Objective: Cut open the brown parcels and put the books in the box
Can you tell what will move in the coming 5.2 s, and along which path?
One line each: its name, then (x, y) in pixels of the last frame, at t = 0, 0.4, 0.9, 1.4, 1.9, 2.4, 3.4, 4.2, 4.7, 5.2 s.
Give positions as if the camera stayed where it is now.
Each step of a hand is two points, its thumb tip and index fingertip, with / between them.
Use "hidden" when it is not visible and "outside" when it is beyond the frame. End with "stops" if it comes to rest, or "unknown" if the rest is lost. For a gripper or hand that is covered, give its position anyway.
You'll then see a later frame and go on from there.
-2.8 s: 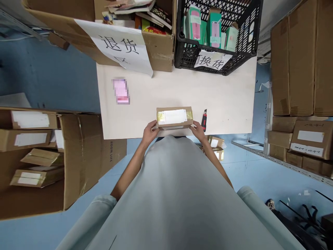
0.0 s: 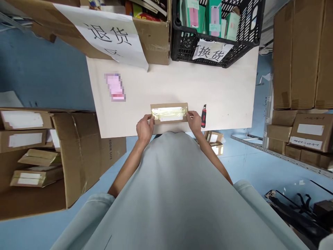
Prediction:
small brown cardboard parcel: (170, 114) (156, 113) (165, 112) (171, 118) (171, 115) (170, 103) (166, 115) (162, 115) stops
red and black utility knife: (203, 116) (203, 116) (203, 116) (203, 116) (203, 116) (203, 116) (203, 115) (152, 116) (155, 116) (152, 117)
left hand: (154, 117)/(153, 116) (135, 119)/(136, 117) (148, 118)/(147, 117) (154, 126)/(154, 124) (153, 119)/(153, 117) (150, 100)/(150, 100) (148, 121)/(146, 116) (151, 121)/(153, 115) stops
right hand: (187, 111)/(186, 113) (152, 116)/(155, 118) (180, 110)/(181, 112) (187, 120)/(189, 123) (187, 114)/(189, 117) (187, 99)/(189, 103) (202, 117)/(207, 114) (162, 118)/(161, 113) (165, 119)/(158, 115) (163, 120)/(155, 114)

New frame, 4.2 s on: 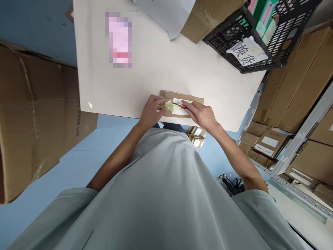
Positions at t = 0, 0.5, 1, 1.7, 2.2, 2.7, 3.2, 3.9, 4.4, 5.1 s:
red and black utility knife: (185, 107) (181, 106) (182, 108) (217, 117) (227, 116) (233, 116) (230, 115) (223, 115) (204, 124) (184, 121)
left hand: (167, 108)/(169, 101) (168, 108)/(169, 101) (168, 107)/(169, 100) (168, 108)/(169, 100) (170, 106)/(168, 98) (183, 107)/(177, 98) (188, 113)/(180, 98) (168, 107)/(168, 102) (177, 100)/(175, 98) (176, 99)/(174, 96)
right hand: (186, 109)/(182, 102) (184, 110)/(175, 103) (185, 112)/(173, 101) (211, 117)/(203, 110) (211, 116)/(202, 111) (206, 111)/(200, 110) unknown

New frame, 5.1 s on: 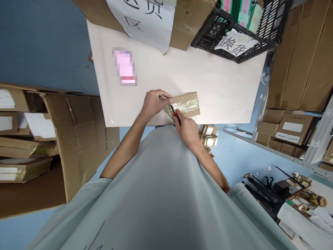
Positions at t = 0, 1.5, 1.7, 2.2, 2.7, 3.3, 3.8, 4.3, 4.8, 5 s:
small brown cardboard parcel: (183, 106) (185, 104) (184, 105) (182, 105) (182, 105) (184, 105) (181, 106) (168, 109) (186, 104) (190, 105)
red and black utility knife: (176, 115) (201, 109) (200, 108) (199, 110) (199, 110) (199, 115) (210, 109) (188, 105) (206, 106) (211, 104)
left hand: (174, 100)/(172, 99) (196, 106)/(195, 104) (195, 106)/(195, 104) (194, 107)/(195, 104) (194, 107)/(195, 104) (194, 108)/(194, 106) (185, 110)/(186, 103) (164, 119)/(159, 109) (174, 108)/(165, 98) (176, 107)/(175, 101)
right hand: (176, 117)/(177, 110) (203, 112)/(200, 105) (202, 111)/(199, 104) (200, 113)/(200, 105) (200, 115)/(201, 104) (202, 120)/(200, 112) (210, 111)/(208, 105) (186, 99)/(183, 103) (206, 102)/(205, 108) (210, 104)/(207, 106)

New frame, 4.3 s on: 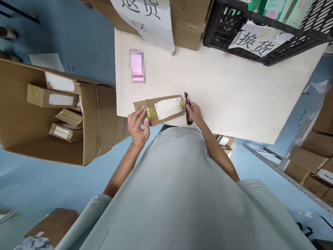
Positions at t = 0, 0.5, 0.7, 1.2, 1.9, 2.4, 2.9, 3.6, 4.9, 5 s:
small brown cardboard parcel: (160, 110) (180, 108) (186, 109) (186, 108) (187, 108) (188, 109) (187, 108) (174, 107) (183, 104) (183, 103)
red and black utility knife: (188, 109) (204, 114) (211, 112) (180, 111) (183, 110) (218, 117) (218, 115) (203, 112) (176, 115) (175, 113)
left hand: (149, 119)/(148, 108) (164, 110)/(160, 98) (170, 109)/(171, 103) (172, 109)/(173, 102) (172, 109)/(173, 102) (171, 109)/(172, 102) (171, 109)/(171, 101) (155, 102)/(152, 96) (173, 97)/(172, 94) (173, 96)/(172, 93)
right hand: (184, 102)/(183, 106) (204, 109)/(204, 116) (208, 112)/(208, 114) (179, 114)/(181, 111) (185, 112)/(181, 108) (211, 117)/(208, 113) (218, 116)/(214, 114) (202, 110)/(198, 111) (173, 117)/(179, 109) (171, 114)/(177, 107)

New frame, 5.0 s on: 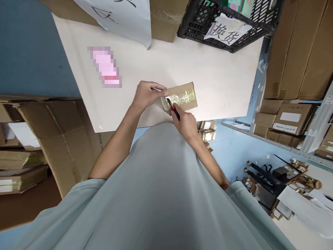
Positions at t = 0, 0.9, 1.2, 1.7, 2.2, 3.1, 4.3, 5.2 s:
red and black utility knife: (174, 110) (172, 116) (171, 121) (207, 114) (205, 103) (204, 110) (205, 109) (215, 97)
left hand: (169, 94)/(166, 90) (168, 98)/(167, 94) (167, 97)/(166, 94) (193, 104)/(192, 98) (196, 103)/(193, 99) (192, 107)/(193, 102) (192, 107)/(193, 103) (184, 106)/(175, 97)
right hand: (172, 112)/(173, 103) (173, 119)/(172, 117) (171, 127)/(171, 123) (202, 115)/(198, 112) (198, 104)/(194, 100) (201, 116)/(200, 111) (201, 113)/(199, 108) (210, 101)/(212, 95)

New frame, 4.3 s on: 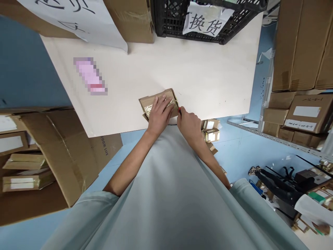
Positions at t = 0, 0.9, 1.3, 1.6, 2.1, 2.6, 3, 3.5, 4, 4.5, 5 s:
small brown cardboard parcel: (159, 106) (157, 103) (147, 107) (141, 110) (157, 103) (156, 104) (157, 106) (156, 103) (154, 103) (154, 104) (158, 104)
red and black utility knife: (180, 111) (201, 96) (196, 95) (197, 99) stops
thin salmon-pink booklet: hidden hidden hidden hidden hidden hidden (168, 105) (168, 105) (166, 102) (160, 102) (149, 104)
left hand: (172, 109)/(175, 105) (160, 108)/(151, 100) (137, 114)/(129, 105) (119, 120)/(113, 110) (135, 106)/(135, 100) (135, 108)/(135, 113) (143, 123)/(137, 116) (145, 123)/(138, 114) (168, 109)/(167, 107) (161, 107)/(160, 109) (143, 108)/(142, 113)
right hand: (181, 115)/(181, 109) (199, 100)/(202, 93) (193, 99)/(194, 93) (168, 101)/(166, 105) (180, 103)/(179, 105) (171, 99)/(172, 94) (171, 84)/(173, 91) (172, 84)/(171, 84) (174, 113)/(173, 103) (175, 116)/(171, 105) (173, 112)/(170, 105)

